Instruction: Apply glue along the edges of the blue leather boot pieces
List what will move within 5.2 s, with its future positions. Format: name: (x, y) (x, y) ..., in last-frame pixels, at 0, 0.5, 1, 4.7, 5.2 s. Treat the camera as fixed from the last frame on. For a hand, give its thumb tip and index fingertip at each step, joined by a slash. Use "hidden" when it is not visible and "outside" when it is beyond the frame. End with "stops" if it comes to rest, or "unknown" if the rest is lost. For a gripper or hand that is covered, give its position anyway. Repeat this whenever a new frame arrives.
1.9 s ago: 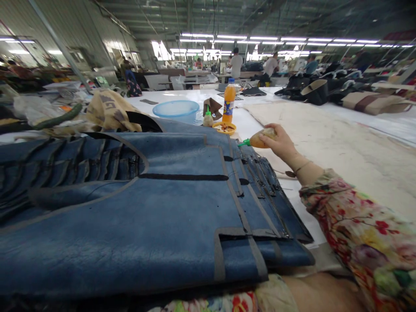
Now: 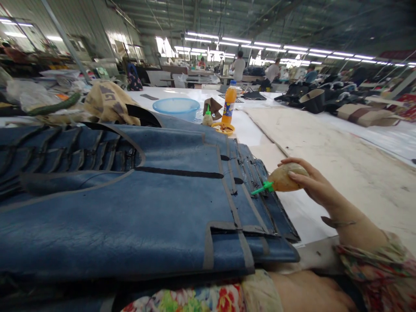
amber glue squeeze bottle with green nozzle: (284, 179) (286, 179) (286, 178) (261, 154) (268, 165)
right hand: (286, 172)/(281, 162) (290, 177)/(286, 165) (290, 175)/(288, 161) (262, 149)/(263, 143) (269, 158)/(267, 151)

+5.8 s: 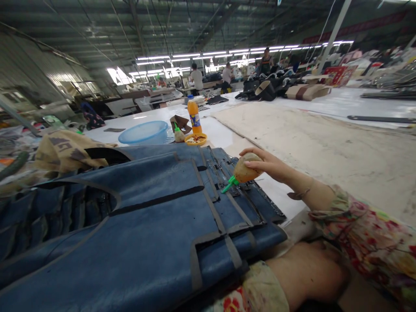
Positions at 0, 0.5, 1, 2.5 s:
amber glue squeeze bottle with green nozzle: (246, 170) (253, 177) (265, 183) (261, 179)
right hand: (243, 162)/(239, 155) (250, 169)/(244, 163) (263, 178)/(254, 168) (262, 175)/(256, 165)

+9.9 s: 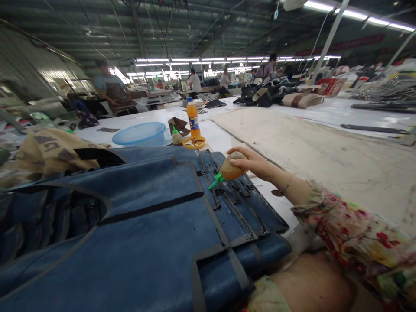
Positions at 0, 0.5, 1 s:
amber glue squeeze bottle with green nozzle: (232, 167) (237, 177) (241, 178)
right hand: (230, 161)/(227, 155) (235, 170)/(230, 163) (239, 174)/(234, 164)

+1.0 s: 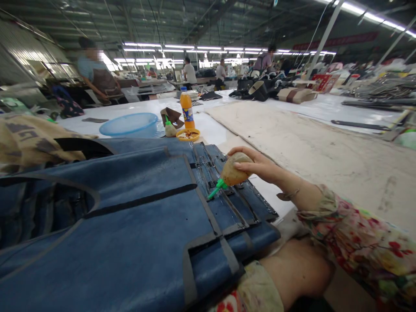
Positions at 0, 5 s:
amber glue squeeze bottle with green nozzle: (235, 170) (209, 154)
right hand: (233, 166)/(228, 156) (206, 151)/(205, 144)

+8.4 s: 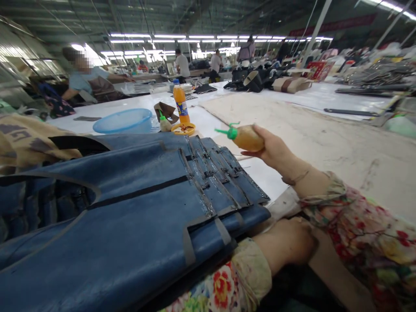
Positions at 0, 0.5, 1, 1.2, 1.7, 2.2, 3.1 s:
amber glue squeeze bottle with green nozzle: (247, 139) (276, 137) (263, 160) stops
left hand: (309, 250)/(305, 250) (312, 250)/(306, 245) (315, 246)/(317, 247) (312, 244)/(314, 242) (313, 248)/(309, 238) (317, 253)/(311, 241) (315, 249)/(315, 239)
right hand: (251, 129)/(243, 131) (279, 139)/(274, 133) (263, 176)/(268, 160) (309, 221)/(309, 197) unknown

